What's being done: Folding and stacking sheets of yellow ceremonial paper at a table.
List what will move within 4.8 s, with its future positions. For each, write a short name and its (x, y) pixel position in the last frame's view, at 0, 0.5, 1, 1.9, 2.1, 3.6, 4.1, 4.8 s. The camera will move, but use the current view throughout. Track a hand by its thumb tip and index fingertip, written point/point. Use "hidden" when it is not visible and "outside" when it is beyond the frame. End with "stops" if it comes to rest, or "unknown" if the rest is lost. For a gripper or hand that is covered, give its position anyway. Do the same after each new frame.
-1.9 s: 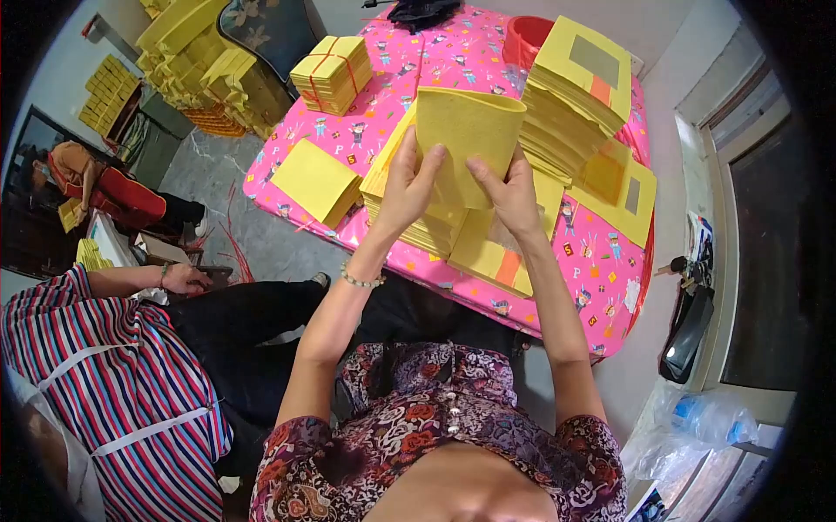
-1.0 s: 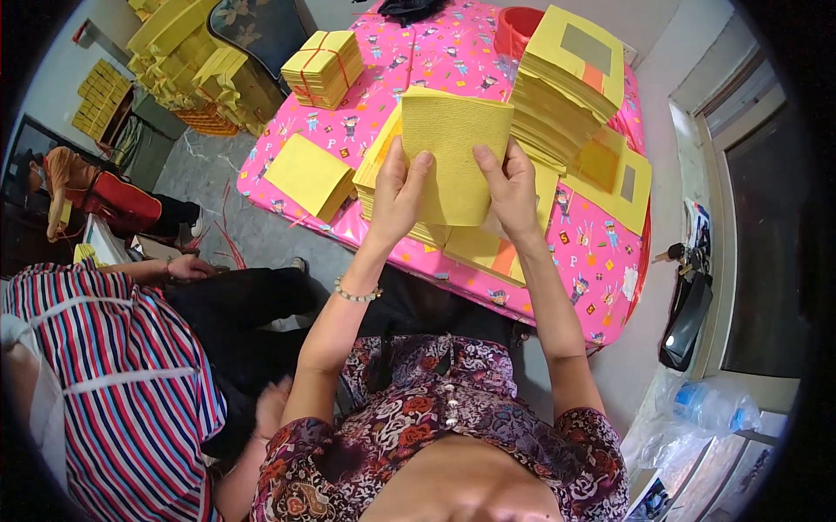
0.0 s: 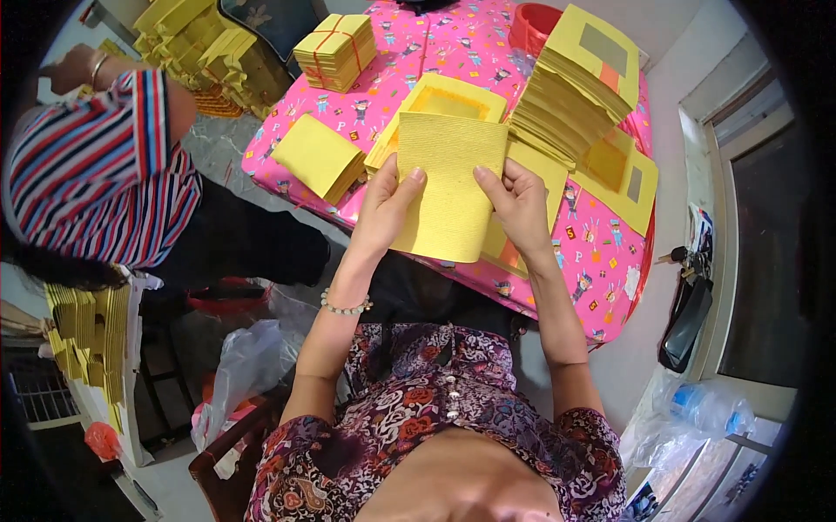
yellow ceremonial paper sheet: (448, 184) (414, 184) (372, 180) (270, 157) (289, 150) (320, 158) (307, 154) (307, 154)
yellow ceremonial paper sheet: (444, 102) (444, 102) (444, 102) (444, 102) (444, 102) (444, 102) (441, 124) (439, 101)
left hand: (422, 167)/(428, 149) (413, 168)/(420, 148) (384, 161)/(388, 138) (290, 157)/(292, 146) (294, 152)/(293, 144) (322, 162)/(335, 132) (308, 155)/(315, 128) (389, 137)/(399, 119)
right hand: (478, 171)/(470, 163) (470, 186)/(462, 191) (448, 196)/(444, 198) (454, 167)/(456, 158) (463, 172)/(466, 153) (451, 191)/(462, 178) (456, 180)/(460, 176) (500, 136)/(509, 113)

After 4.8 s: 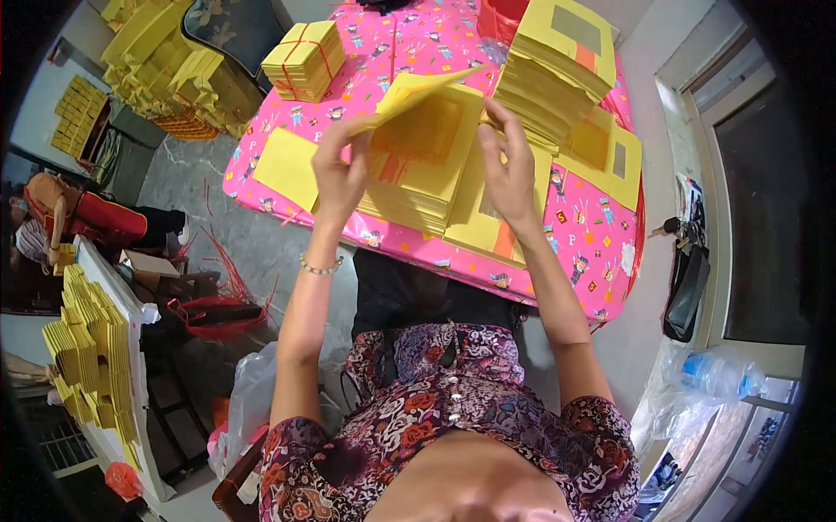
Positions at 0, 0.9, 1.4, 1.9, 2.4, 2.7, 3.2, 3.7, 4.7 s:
yellow ceremonial paper sheet: (415, 99) (420, 127) (461, 159) (449, 145) (451, 148) (451, 149) (456, 136) (459, 147) (446, 178)
left hand: (369, 142)/(377, 123) (353, 131)/(348, 106) (439, 145)/(442, 123) (433, 131)/(420, 110) (432, 133)/(440, 121) (432, 136)/(440, 122) (428, 137)/(426, 108) (435, 143)/(436, 117) (421, 157)/(427, 137)
right hand: (482, 129)/(488, 104) (511, 106)/(494, 93) (450, 146)/(440, 129) (462, 145)/(463, 120) (469, 144)/(460, 129) (466, 151)/(461, 128) (465, 153)/(469, 122) (467, 160)/(468, 133) (473, 154)/(460, 158)

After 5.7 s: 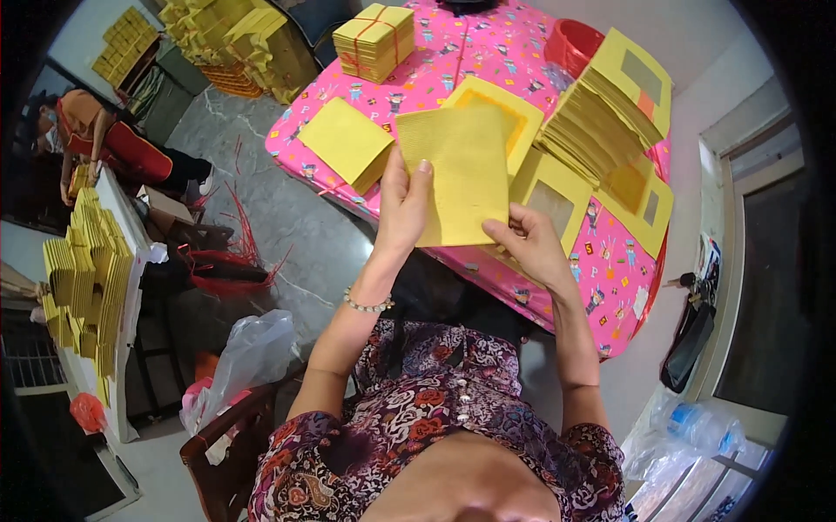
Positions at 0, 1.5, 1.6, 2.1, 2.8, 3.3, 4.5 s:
yellow ceremonial paper sheet: (456, 175) (300, 186) (294, 182) (320, 125) (342, 133) (344, 135) (365, 131)
yellow ceremonial paper sheet: (507, 115) (507, 115) (507, 115) (507, 115) (507, 115) (507, 115) (494, 129)
left hand: (429, 160)/(431, 138) (348, 183)/(342, 166) (339, 180)/(334, 163) (321, 131)/(316, 121) (333, 143)/(327, 134) (335, 144)/(316, 137) (383, 133)/(358, 111)
right hand: (490, 220)/(486, 227) (427, 186)/(433, 189) (431, 180)/(435, 181) (489, 184)/(498, 154) (485, 189)/(494, 163) (483, 189)/(492, 164) (476, 194)/(480, 187)

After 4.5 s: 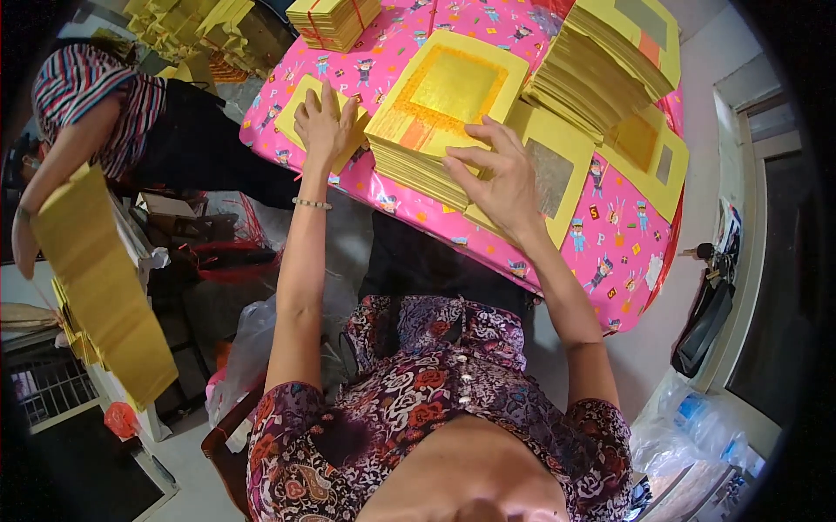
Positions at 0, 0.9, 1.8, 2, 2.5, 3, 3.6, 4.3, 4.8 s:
yellow ceremonial paper sheet: (449, 91) (449, 90) (455, 82) (461, 68) (455, 93) (469, 79) (472, 82) (478, 85) (489, 98)
left hand: (356, 104)/(327, 84) (404, 146)/(400, 124) (414, 136)/(429, 119) (404, 110)/(419, 93) (398, 109)/(412, 93) (438, 89)/(436, 62) (452, 84)/(452, 64) (465, 95)/(456, 56) (467, 106)/(461, 67)
right hand: (453, 163)/(459, 154) (455, 153)/(459, 149) (455, 142)/(461, 134) (469, 131)/(504, 94) (458, 153)/(520, 64) (470, 134)/(484, 82) (484, 109)/(497, 71) (490, 121)/(495, 82) (508, 104)/(505, 80)

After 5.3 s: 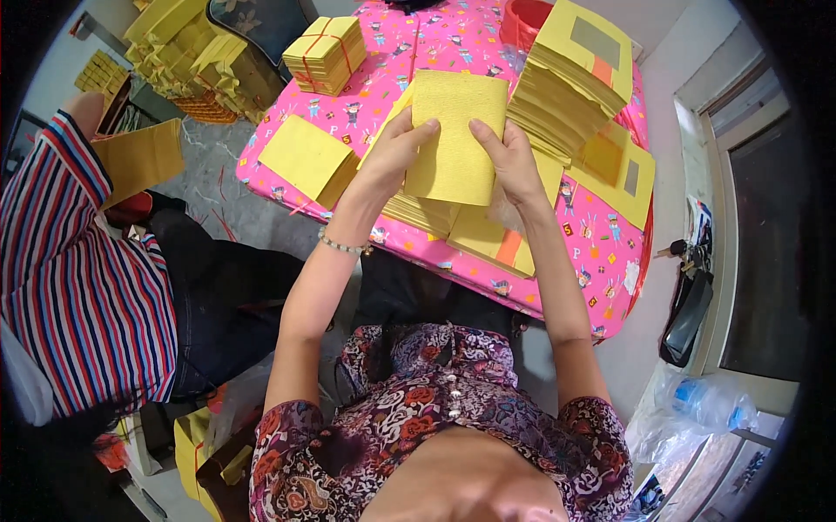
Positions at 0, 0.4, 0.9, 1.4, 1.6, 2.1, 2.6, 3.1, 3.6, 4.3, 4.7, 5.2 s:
yellow ceremonial paper sheet: (456, 136) (457, 141) (463, 139) (454, 161) (449, 162) (439, 159) (405, 149) (293, 146) (308, 154) (313, 153) (302, 156) (302, 156)
yellow ceremonial paper sheet: (396, 111) (396, 111) (396, 111) (396, 111) (396, 111) (396, 111) (396, 111) (396, 111) (396, 111) (415, 133) (415, 136) (427, 128)
left hand: (438, 121)/(444, 108) (441, 125)/(449, 120) (444, 132)/(440, 107) (429, 144)/(429, 118) (420, 143)/(419, 116) (406, 139)/(406, 117) (378, 139)/(374, 119) (279, 148)/(275, 136) (295, 158)/(291, 149) (301, 162)/(266, 165) (372, 168)/(362, 142) (411, 173)/(418, 157)
right hand: (474, 122)/(464, 116) (476, 125)/(465, 121) (498, 121)/(488, 107) (498, 129)/(484, 125) (478, 149)/(469, 159) (457, 172)/(456, 184) (445, 188)/(447, 196) (463, 173)/(467, 155) (458, 190)/(463, 170) (447, 202)/(456, 179) (448, 186)/(451, 184) (449, 174)/(453, 168)

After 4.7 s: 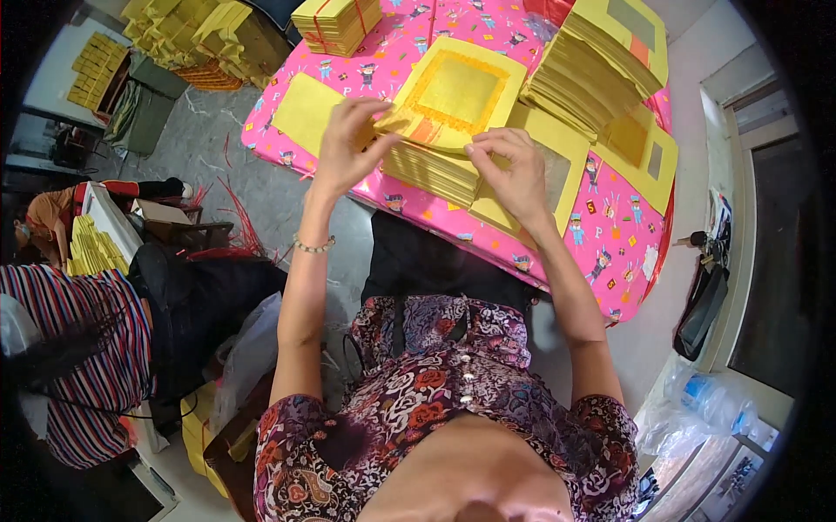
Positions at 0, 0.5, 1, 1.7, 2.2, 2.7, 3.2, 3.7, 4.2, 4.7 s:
yellow ceremonial paper sheet: (453, 94) (463, 87) (465, 101) (476, 100) (480, 105) (487, 111) (488, 124) (474, 148) (426, 161) (362, 172)
left hand: (390, 131)/(380, 103) (432, 137)/(441, 120) (418, 115)/(427, 92) (449, 102)/(446, 70) (460, 90)/(464, 74) (467, 107)/(466, 79) (461, 123)/(457, 89) (450, 137)/(448, 110) (405, 151)/(396, 117) (343, 172)/(334, 146)
right hand: (473, 152)/(476, 150) (474, 140)/(478, 134) (484, 130)/(541, 71) (477, 118)/(484, 89) (496, 107)/(486, 94) (500, 114)/(498, 93) (504, 117)/(497, 101) (519, 109)/(507, 97) (460, 150)/(458, 162) (407, 183)/(427, 193)

